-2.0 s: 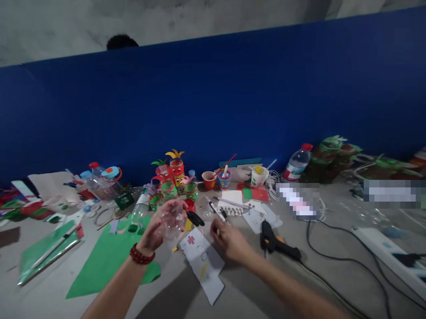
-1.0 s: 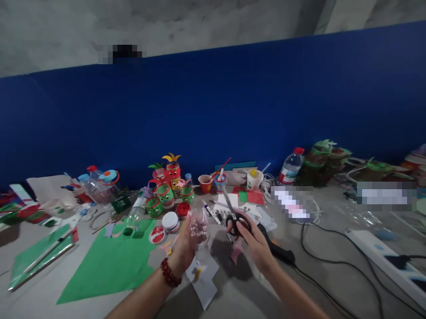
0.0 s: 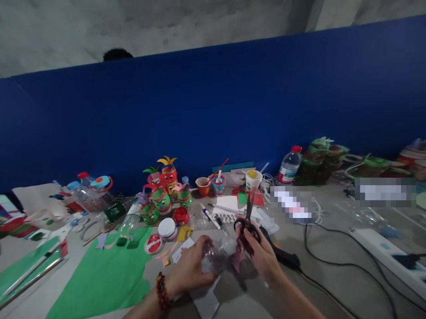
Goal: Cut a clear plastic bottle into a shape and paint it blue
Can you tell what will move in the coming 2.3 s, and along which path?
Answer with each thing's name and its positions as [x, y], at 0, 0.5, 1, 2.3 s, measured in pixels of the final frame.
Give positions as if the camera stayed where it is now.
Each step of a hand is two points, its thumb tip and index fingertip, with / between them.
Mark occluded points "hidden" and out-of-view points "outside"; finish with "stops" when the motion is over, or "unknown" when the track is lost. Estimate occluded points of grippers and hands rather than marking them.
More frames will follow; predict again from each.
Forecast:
clear plastic bottle: [217, 253] [199, 234] [200, 236] [208, 244]
black-handled scissors: [248, 222] [270, 212] [255, 210] [254, 214]
left hand: [215, 273]/[213, 241] [206, 245]/[203, 231] [205, 247]/[202, 231] [214, 266]/[212, 241]
right hand: [245, 229]/[239, 221] [270, 210]/[266, 216] [255, 211]/[260, 206] [209, 226]/[213, 225]

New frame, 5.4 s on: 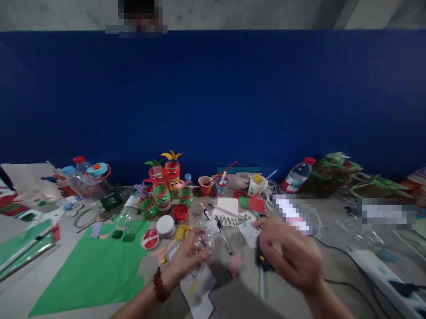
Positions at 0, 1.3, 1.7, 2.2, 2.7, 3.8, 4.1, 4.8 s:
clear plastic bottle: [203, 240] [214, 256] [214, 255] [215, 255] [210, 252] stops
pink craft knife: [230, 213] [235, 269] [230, 266] [231, 272] [228, 262] [229, 263] [223, 260] [229, 265]
left hand: [209, 252]/[205, 234] [217, 270]/[210, 242] [217, 268]/[210, 241] [217, 268]/[210, 241] [214, 267]/[209, 242] [213, 265]/[209, 243] [215, 266]/[209, 243] [214, 262]/[207, 245]
right hand: [258, 253]/[252, 244] [243, 284]/[229, 258] [241, 285]/[225, 257] [243, 295]/[225, 263] [238, 281]/[226, 256] [237, 282]/[226, 255] [229, 282]/[217, 253] [238, 284]/[226, 259]

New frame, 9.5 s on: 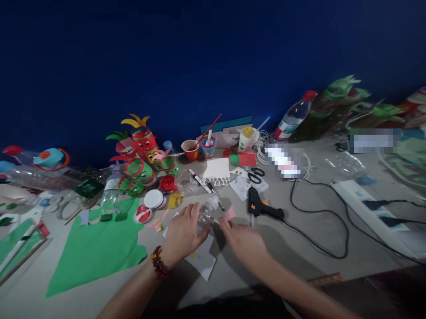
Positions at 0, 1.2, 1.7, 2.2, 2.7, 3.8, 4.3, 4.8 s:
left hand: [207, 227]/[201, 205] [202, 220]/[197, 200] [208, 221]/[199, 199] [209, 221]/[199, 201] [208, 222]/[199, 202] [210, 222]/[198, 203] [205, 219]/[196, 202] [208, 220]/[195, 196]
right hand: [233, 233]/[224, 224] [229, 225]/[222, 222] [236, 223]/[227, 214] unknown

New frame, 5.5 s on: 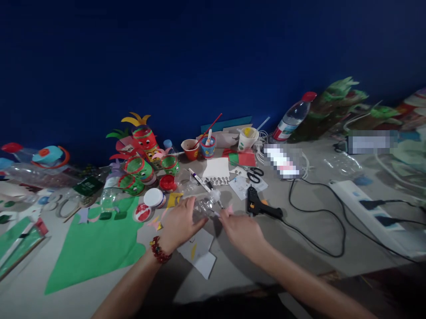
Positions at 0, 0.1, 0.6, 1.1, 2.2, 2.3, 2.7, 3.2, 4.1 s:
clear plastic bottle: [203, 206] [202, 207] [201, 206] [198, 205] [199, 205] [179, 195] [197, 202] [188, 203] [189, 215]
pink craft knife: [218, 215] [218, 215] [215, 213] hidden [232, 222] [234, 222] hidden hidden hidden
clear plastic bottle top piece: hidden hidden hidden hidden hidden hidden [218, 191] [227, 190] [213, 195]
left hand: [206, 217]/[196, 199] [206, 217]/[196, 199] [202, 215]/[196, 198] [202, 213]/[195, 200] [197, 217]/[188, 193] [187, 210]/[175, 187] [199, 213]/[185, 187] [195, 215]/[179, 184] [176, 221]/[198, 199]

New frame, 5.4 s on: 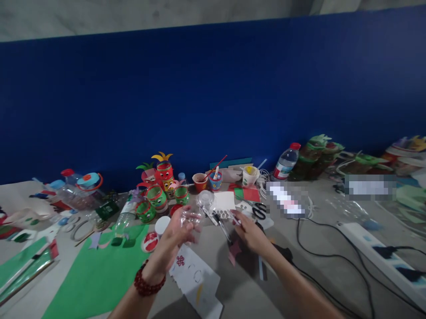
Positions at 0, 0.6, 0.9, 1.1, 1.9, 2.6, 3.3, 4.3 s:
clear plastic bottle: [190, 222] [192, 221] [190, 221] [190, 222] [192, 222] [193, 226] [198, 230] [208, 239]
black-handled scissors: [257, 209] [257, 209] [257, 209] [257, 209] [257, 209] [258, 208] [236, 249] [231, 246]
pink craft knife: [236, 221] [228, 215] [230, 218] [231, 218] [226, 217] [229, 226] [229, 226] hidden
left hand: [192, 221]/[192, 207] [193, 222]/[193, 208] [193, 222]/[193, 207] [193, 222]/[193, 207] [193, 221]/[194, 208] [201, 236]/[197, 210] [208, 242]/[200, 212] [215, 250]/[207, 222]
right hand: [236, 226]/[229, 212] [229, 219]/[225, 213] [229, 220]/[226, 222] [230, 222]/[226, 221] [229, 221]/[225, 209] [263, 210]/[261, 210] [233, 258]/[235, 255] [225, 260]/[234, 254]

